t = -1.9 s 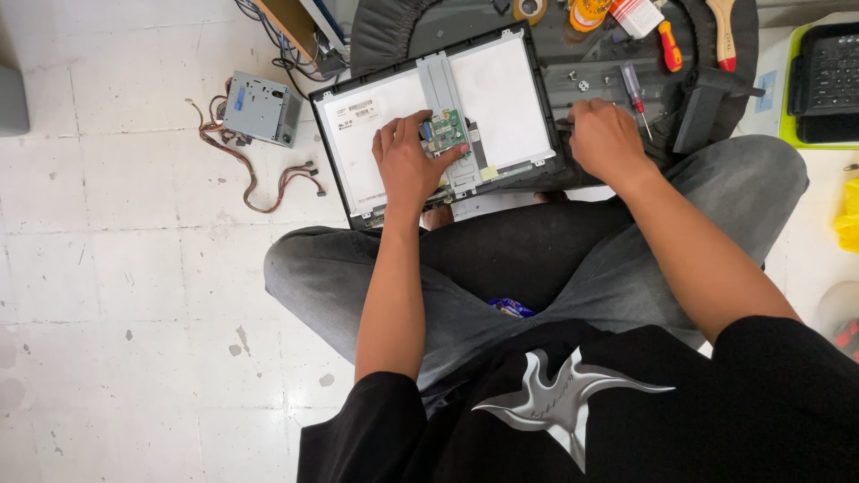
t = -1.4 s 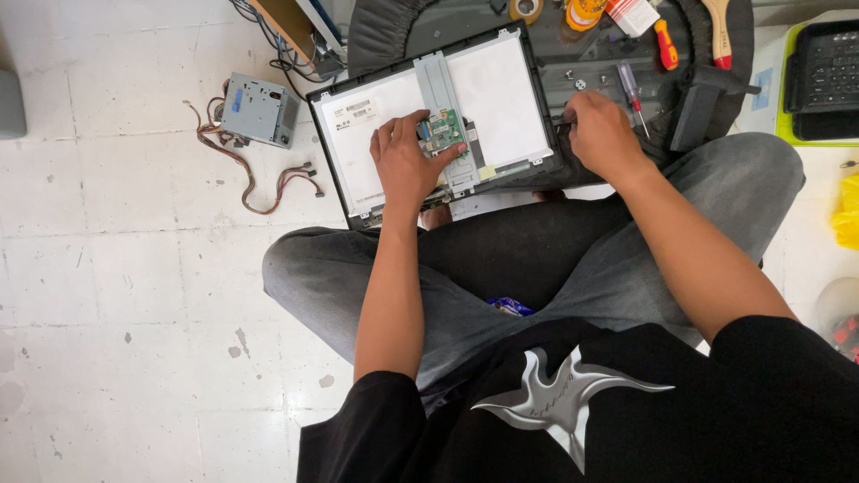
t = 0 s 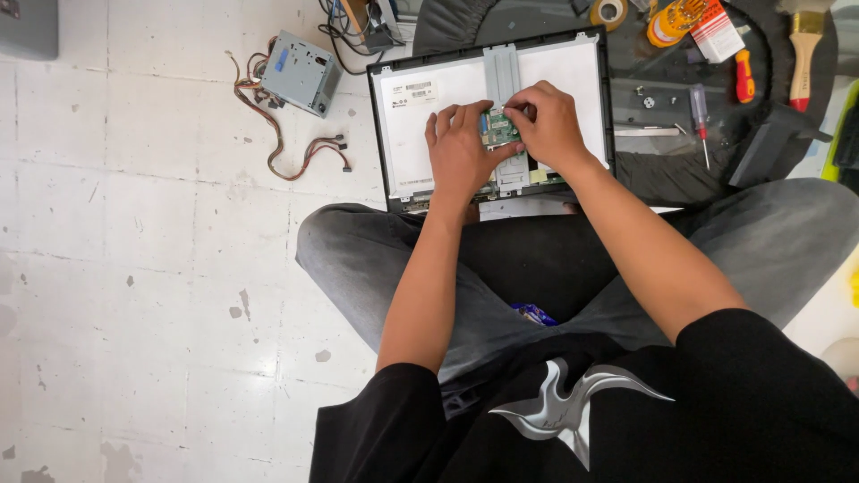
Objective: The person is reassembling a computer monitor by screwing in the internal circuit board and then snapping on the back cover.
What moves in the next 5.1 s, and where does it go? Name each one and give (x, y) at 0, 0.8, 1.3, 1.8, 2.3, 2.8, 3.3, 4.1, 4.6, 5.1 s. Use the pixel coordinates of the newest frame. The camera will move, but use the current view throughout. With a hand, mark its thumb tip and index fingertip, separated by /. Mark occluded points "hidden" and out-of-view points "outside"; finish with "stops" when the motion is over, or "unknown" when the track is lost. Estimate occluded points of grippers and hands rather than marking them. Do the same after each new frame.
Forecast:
right hand: (508, 109)/(506, 108) (514, 118)/(507, 110) (512, 117)/(507, 107) (513, 117)/(506, 107) (513, 113)/(507, 108) (509, 110)/(508, 113) (506, 110)/(513, 112) (651, 94)/(656, 96) (705, 120)/(706, 111) (692, 96)/(697, 86)

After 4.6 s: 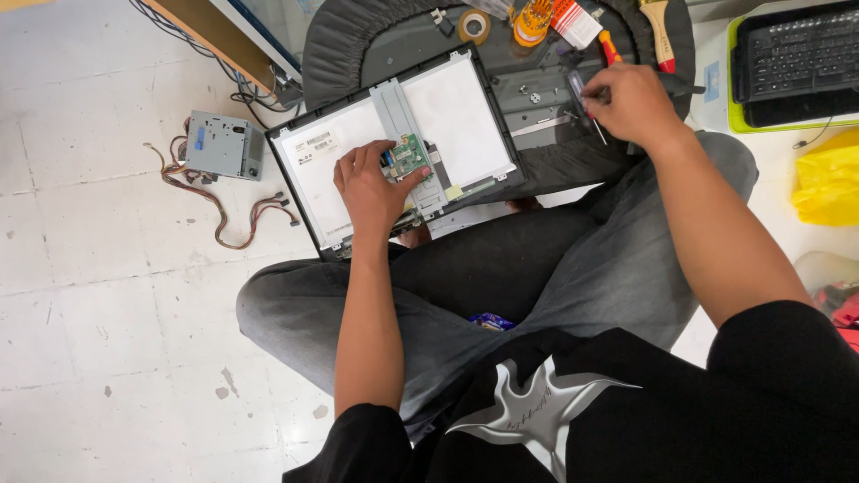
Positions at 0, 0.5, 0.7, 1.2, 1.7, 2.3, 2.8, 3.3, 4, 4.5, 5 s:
small silver screw: hidden hidden hidden hidden hidden (532, 125) (518, 152) (517, 157) (407, 137) stops
right hand: (587, 101)/(585, 93) (571, 81)/(573, 71) (574, 70)/(571, 61) (552, 63)/(549, 54) (557, 93)/(559, 83) (534, 133)/(541, 118) (515, 160)/(522, 145) (513, 167)/(522, 149) (410, 138)/(406, 134) stops

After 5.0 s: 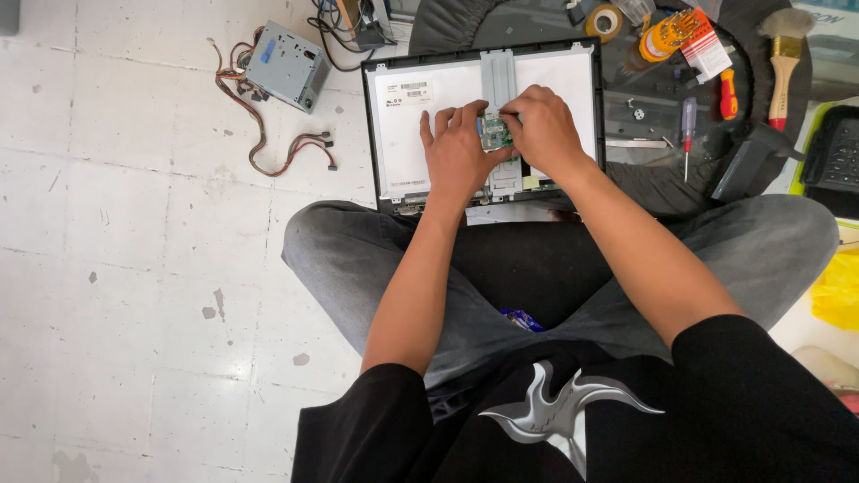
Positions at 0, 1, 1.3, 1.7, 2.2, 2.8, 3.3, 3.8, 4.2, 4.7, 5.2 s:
purple-handled screwdriver: (687, 133) (687, 133) (687, 133) (687, 133) (687, 133) (687, 133) (687, 133) (687, 133) (687, 133) (716, 119) (725, 67)
green circuit board: (495, 131) (494, 131) (499, 129) (500, 130) (507, 132) (513, 132) (510, 133) (510, 133) (509, 132) stops
left hand: (516, 149)/(480, 108) (507, 152)/(483, 107) (517, 151)/(484, 109) (519, 151)/(487, 111) (524, 152)/(495, 112) (528, 150)/(514, 115) (525, 151)/(511, 115) (525, 150)/(511, 115) (524, 150)/(510, 114) (522, 151)/(504, 116) (522, 150)/(495, 111)
right hand: (506, 115)/(502, 113) (502, 116)/(512, 112) (626, 75)/(628, 79) (753, 90)/(760, 82) (698, 99)/(696, 95) (671, 94)/(671, 87) (669, 100)/(675, 97) (670, 99)/(675, 93) (785, 65)/(782, 64) (683, 112)/(705, 101) (700, 66)/(708, 35)

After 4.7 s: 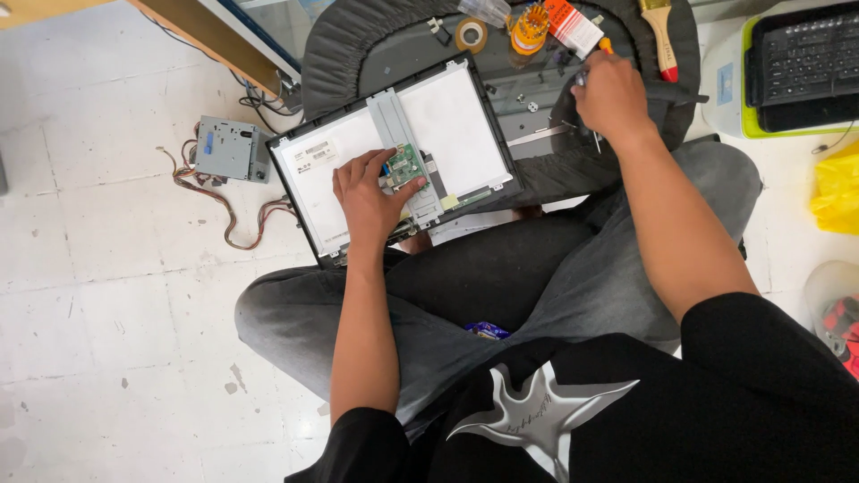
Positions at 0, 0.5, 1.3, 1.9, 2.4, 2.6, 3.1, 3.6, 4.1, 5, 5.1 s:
purple-handled screwdriver: (585, 97) (493, 89) (337, 146) (337, 159) (328, 172) (322, 166) (336, 154) (338, 163) (386, 140) (598, 54) (596, 53)
left hand: (421, 179)/(394, 152) (421, 178)/(385, 150) (421, 179)/(386, 149) (423, 179)/(385, 149) (421, 178)/(385, 150) (421, 178)/(386, 148) (421, 179)/(391, 151) (420, 178)/(392, 152) (403, 158)/(395, 148) stops
right hand: (575, 88)/(592, 71) (530, 65)/(526, 35) (390, 127)/(376, 106) (370, 146)/(367, 135) (370, 150)/(347, 139) (377, 139)/(352, 124) (374, 131)/(368, 119) (372, 144)/(360, 133) (437, 108)/(419, 80) (583, 61)/(595, 56) (587, 59)/(595, 55)

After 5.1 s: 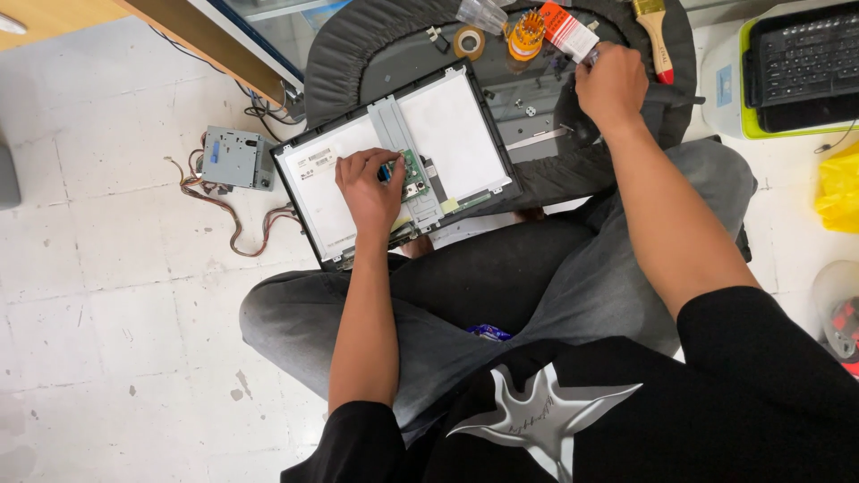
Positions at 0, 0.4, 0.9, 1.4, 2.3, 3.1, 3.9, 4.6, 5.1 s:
purple-handled screwdriver: (591, 60) (575, 72) (575, 74) (588, 72) (593, 71) (546, 100) (417, 152) (406, 156) (409, 154)
left hand: (401, 159)/(398, 157) (400, 158)/(397, 157) (403, 157)/(400, 155) (515, 117)/(509, 115) (384, 183)/(371, 169) (396, 177)/(379, 159) (398, 176)/(376, 156) (401, 176)/(386, 160) (400, 177)/(386, 159)
right hand: (583, 67)/(592, 62) (560, 79)/(569, 77) (566, 80)/(575, 76) (576, 80)/(570, 82) (571, 81)/(568, 79) (522, 111)/(521, 99) (406, 161)/(397, 147) (411, 156)/(398, 152) (414, 154)/(404, 156)

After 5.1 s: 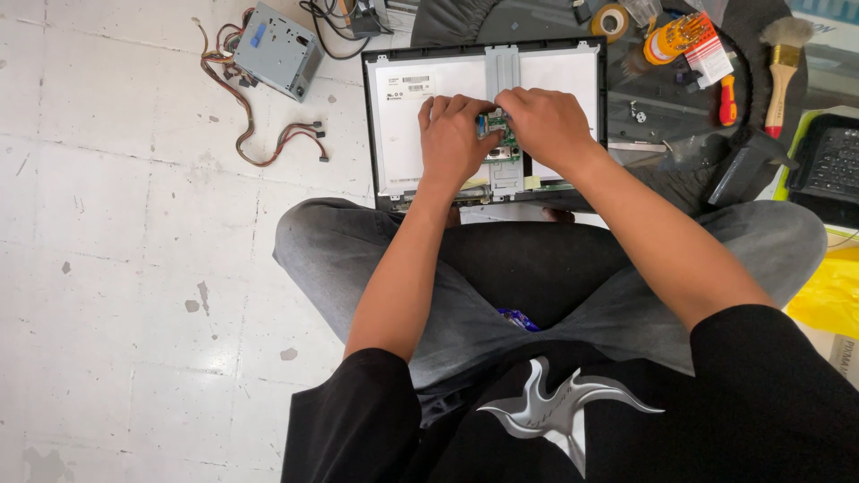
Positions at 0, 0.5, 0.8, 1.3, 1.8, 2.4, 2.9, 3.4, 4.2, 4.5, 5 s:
purple-handled screwdriver: (519, 112) (524, 110) (566, 92) (534, 73) (530, 76) (521, 83) (526, 86) (526, 91) (525, 98) (527, 96) (516, 97)
right hand: (523, 114)/(515, 112) (508, 113)/(505, 109) (566, 73)/(550, 64) (532, 64)/(540, 44) (524, 71)/(532, 52) (511, 80)/(517, 65) (514, 79)/(546, 81) (514, 82)/(542, 81) (520, 90)/(535, 83) (524, 87)/(539, 80) (530, 93)/(505, 72)

